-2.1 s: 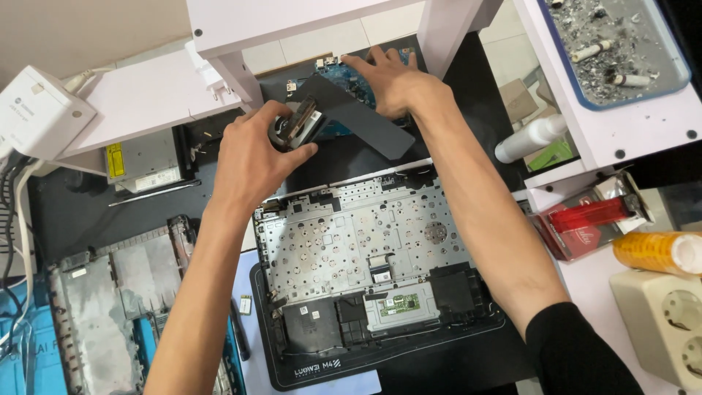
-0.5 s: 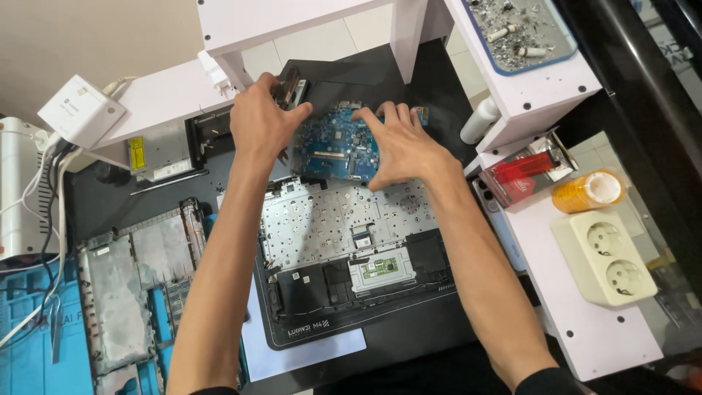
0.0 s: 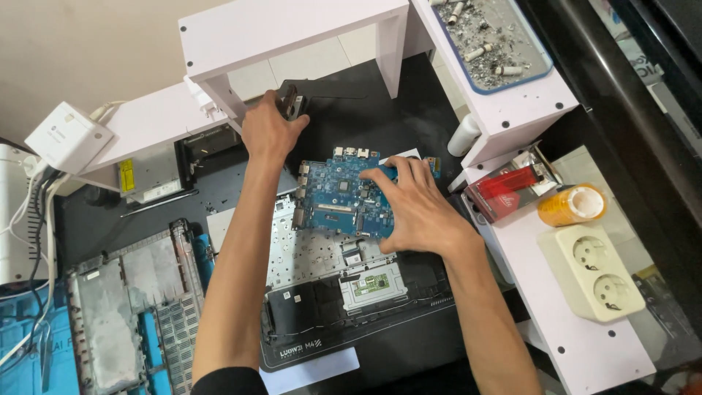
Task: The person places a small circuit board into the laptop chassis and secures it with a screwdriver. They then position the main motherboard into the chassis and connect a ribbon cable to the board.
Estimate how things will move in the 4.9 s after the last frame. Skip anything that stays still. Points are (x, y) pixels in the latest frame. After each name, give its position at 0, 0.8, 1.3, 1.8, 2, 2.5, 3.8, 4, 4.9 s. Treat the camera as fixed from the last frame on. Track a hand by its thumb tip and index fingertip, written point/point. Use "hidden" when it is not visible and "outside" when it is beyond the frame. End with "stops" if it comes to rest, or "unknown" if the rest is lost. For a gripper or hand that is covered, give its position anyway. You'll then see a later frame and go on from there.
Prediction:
blue laptop motherboard: (360, 195) (354, 204) (351, 207) (305, 217) (306, 222) (296, 223) (304, 228) stops
left hand: (306, 121)/(276, 101) (308, 114)/(276, 94) (289, 120)/(272, 105) (245, 209)/(247, 196) (240, 217)/(240, 204) (232, 224)/(230, 211) (239, 228)/(240, 216) stops
right hand: (388, 250)/(367, 175) (387, 264)/(365, 189) (384, 260)/(360, 187) (347, 261)/(307, 201) (340, 225)/(326, 176) (358, 192)/(357, 161) (361, 199)/(361, 172) stops

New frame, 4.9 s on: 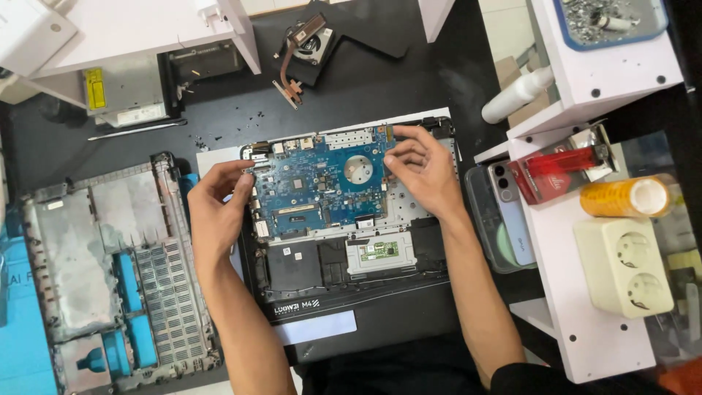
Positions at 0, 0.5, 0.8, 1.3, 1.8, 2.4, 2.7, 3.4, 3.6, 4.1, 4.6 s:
left hand: (252, 178)/(252, 164) (249, 177)/(247, 165) (249, 178)/(248, 167) (247, 178)/(242, 166) (246, 178)/(240, 166) (249, 176)/(240, 165) (250, 176)/(240, 165) (247, 176)/(239, 164) (247, 175)/(238, 163) (246, 176)/(234, 162) (241, 178)/(231, 162)

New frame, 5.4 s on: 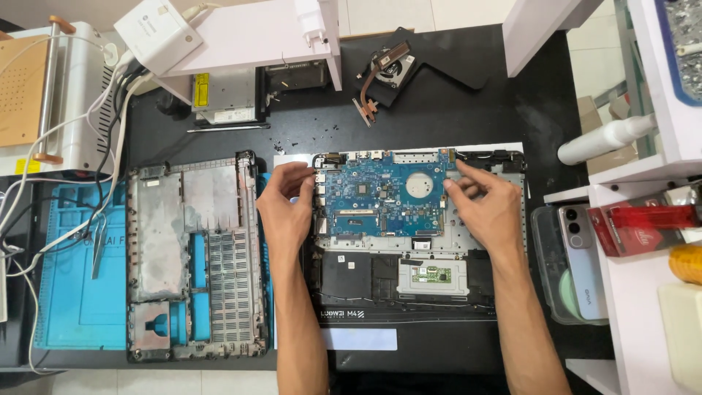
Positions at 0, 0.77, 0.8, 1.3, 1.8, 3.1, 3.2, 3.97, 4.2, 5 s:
left hand: (310, 178)/(305, 165) (312, 179)/(307, 165) (311, 179)/(307, 165) (312, 219)/(308, 212) (319, 252)/(311, 242) (322, 253)/(306, 229) (323, 252)/(306, 228) (317, 239)/(310, 224) stops
right hand: (448, 185)/(458, 159) (449, 185)/(459, 161) (449, 185)/(459, 160) (446, 188)/(458, 162) (443, 193)/(457, 159) (445, 193)/(457, 152) (445, 193)/(457, 152) (441, 196)/(454, 157) stops

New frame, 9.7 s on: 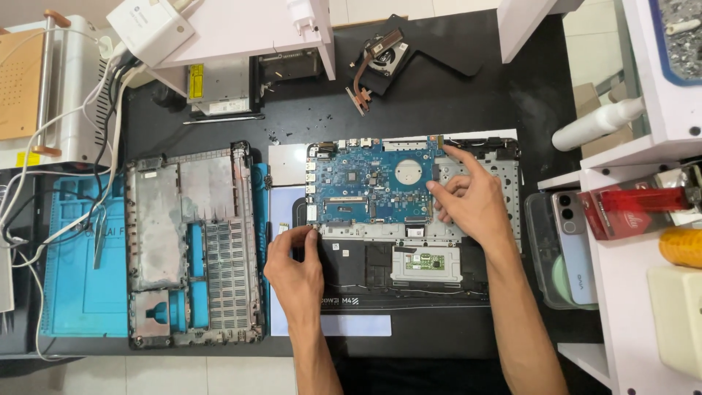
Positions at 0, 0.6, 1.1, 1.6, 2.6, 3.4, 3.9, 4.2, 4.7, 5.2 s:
left hand: (311, 232)/(308, 229) (313, 231)/(308, 230) (314, 230)/(310, 230) (312, 230)/(307, 230) (310, 229)/(306, 228) (314, 230)/(306, 223) (319, 231)/(314, 227) (318, 229)/(313, 225) (319, 229)/(317, 226) (322, 230)/(321, 224)
right hand: (430, 187)/(443, 149) (431, 187)/(444, 149) (432, 188)/(446, 149) (432, 190)/(445, 151) (407, 202)/(408, 177) (327, 233)/(327, 227) (328, 230)/(327, 225) (328, 230)/(326, 221) (329, 231)/(329, 222) (334, 230)/(333, 221)

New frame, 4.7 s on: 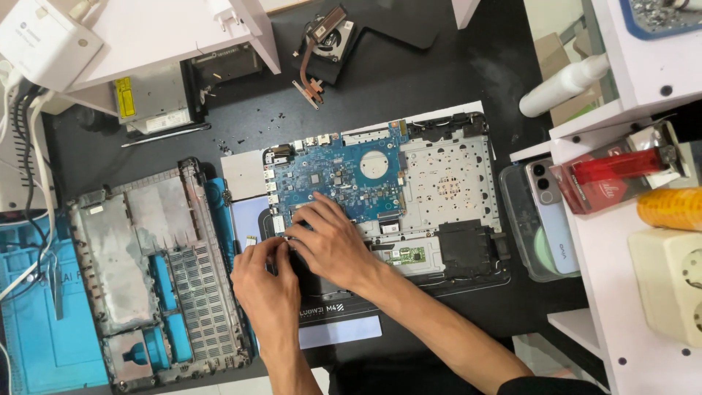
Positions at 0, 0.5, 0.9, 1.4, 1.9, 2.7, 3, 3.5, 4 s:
left hand: (281, 245)/(279, 242) (285, 245)/(283, 238) (289, 245)/(285, 243) (290, 245)/(284, 246) (288, 245)/(284, 247) (290, 246)/(280, 243) (287, 246)/(280, 244) (287, 247)/(279, 245) (271, 258)/(268, 247)

